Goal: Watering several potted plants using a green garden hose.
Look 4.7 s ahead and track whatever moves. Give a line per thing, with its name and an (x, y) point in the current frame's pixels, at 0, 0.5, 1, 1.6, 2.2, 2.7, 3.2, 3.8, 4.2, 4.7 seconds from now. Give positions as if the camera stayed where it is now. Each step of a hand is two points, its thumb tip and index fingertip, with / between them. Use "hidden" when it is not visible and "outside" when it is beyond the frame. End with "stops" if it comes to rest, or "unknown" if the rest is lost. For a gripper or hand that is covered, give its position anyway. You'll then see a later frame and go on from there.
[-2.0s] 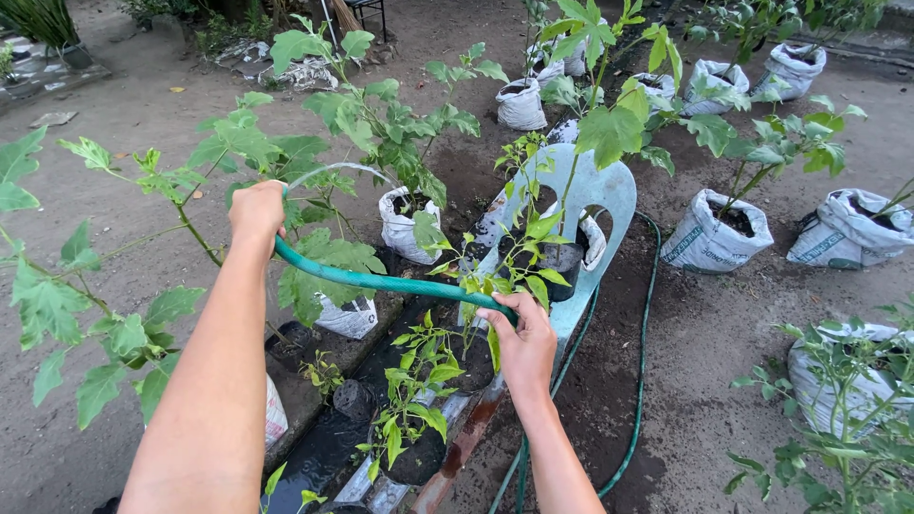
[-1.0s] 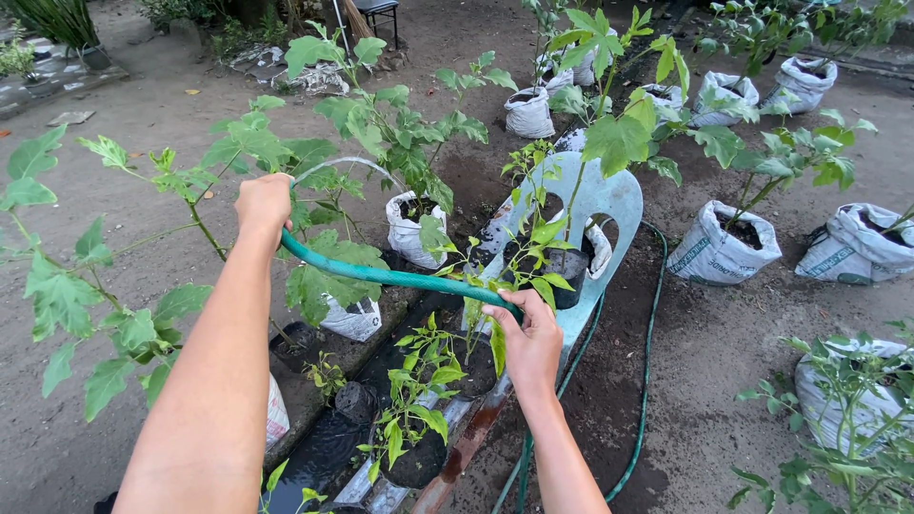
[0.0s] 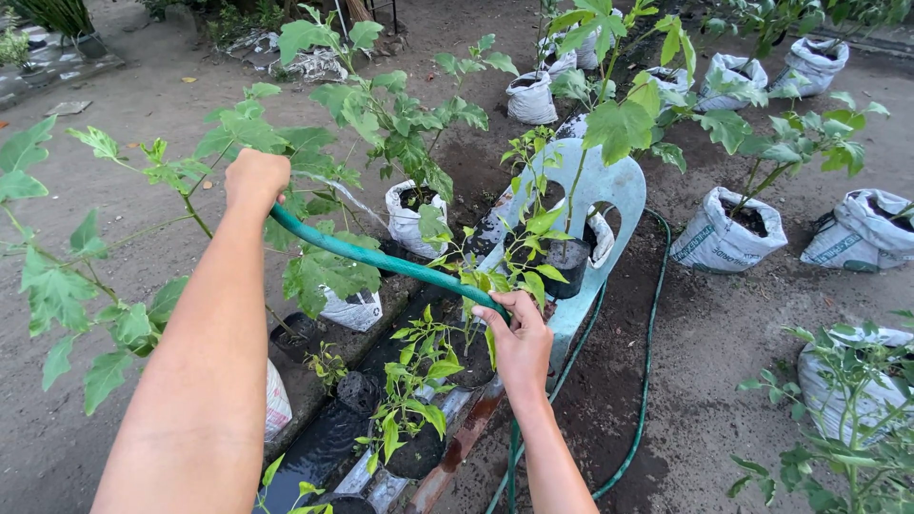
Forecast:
left hand: (273, 166)/(278, 184) (268, 166)/(272, 184) (267, 160)/(271, 179) (265, 156)/(270, 175) (267, 156)/(272, 178) (268, 159)/(275, 175) (272, 161)/(277, 179) (276, 164)/(281, 182) (276, 175)/(283, 191) (311, 173)/(316, 184)
right hand: (479, 308)/(493, 296) (476, 309)/(490, 297) (475, 309)/(489, 299) (476, 310)/(490, 299) (477, 310)/(492, 299) (479, 312)/(493, 301) (479, 312)/(494, 301) (483, 313)/(498, 303) (483, 316)/(499, 306) (508, 303)/(521, 293)

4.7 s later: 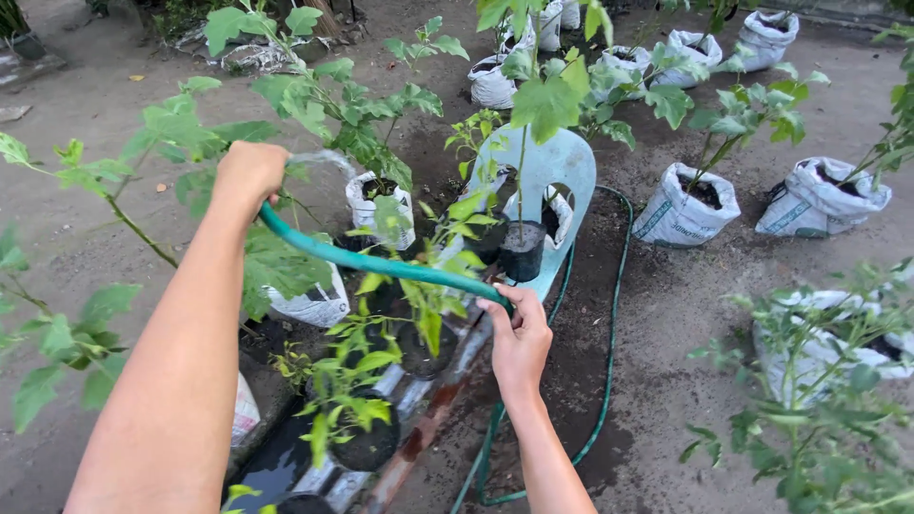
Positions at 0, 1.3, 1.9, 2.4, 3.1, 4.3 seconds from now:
green garden hose: (386, 267) (417, 348) (416, 352) stops
left hand: (278, 169)/(284, 180) (310, 276)/(313, 266) (309, 291)/(313, 279) (311, 291)/(314, 279) (311, 293)/(312, 281) (319, 292)/(324, 281)
right hand: (486, 303)/(499, 291) (507, 317)/(510, 299) (507, 307)/(508, 288) stops

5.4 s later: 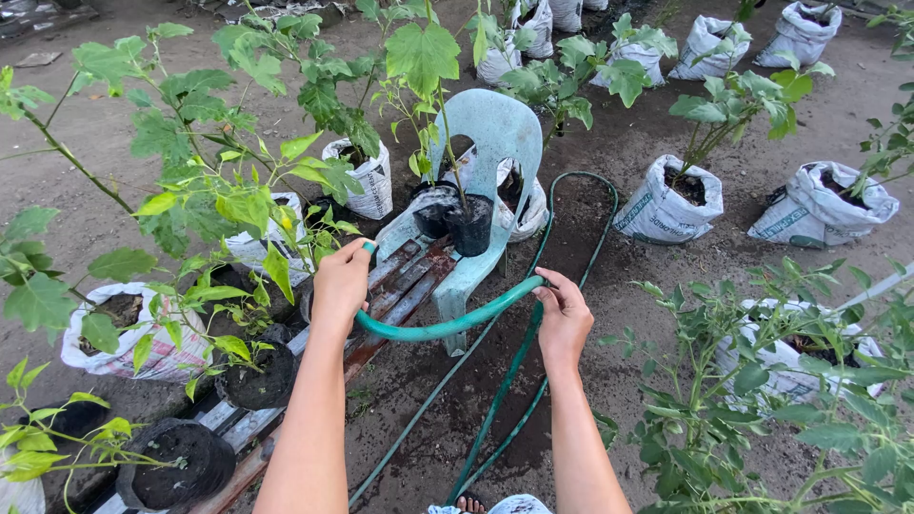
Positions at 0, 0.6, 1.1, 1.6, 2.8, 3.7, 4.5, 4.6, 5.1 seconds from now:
green garden hose: (450, 327) (451, 327) (451, 327) (450, 330) (449, 331) (370, 379) (274, 418) (272, 419) (278, 406)
left hand: (367, 249)/(370, 239) (369, 250)/(374, 241) (370, 248)/(375, 239) (370, 249)/(375, 239) (368, 252)/(376, 243) (238, 301)/(245, 284) (96, 354)/(114, 334) (94, 354)/(112, 334) (119, 352)/(129, 337)
right hand: (540, 288)/(542, 271) (543, 290)/(544, 272) (544, 292)/(543, 274) (544, 294)/(543, 276) (540, 294)/(539, 275) (469, 325)/(466, 307) (390, 354)/(382, 337) (391, 355)/(381, 338) (383, 358)/(375, 340)

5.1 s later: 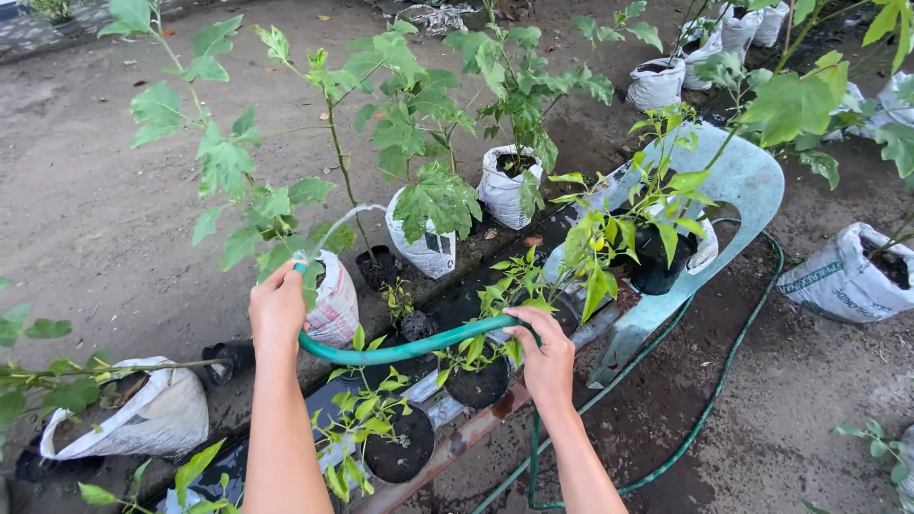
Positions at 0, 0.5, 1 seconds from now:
green garden hose: (414, 348) (415, 337) (414, 322)
left hand: (295, 271)/(298, 261) (293, 260)/(297, 250) (303, 226)/(304, 219)

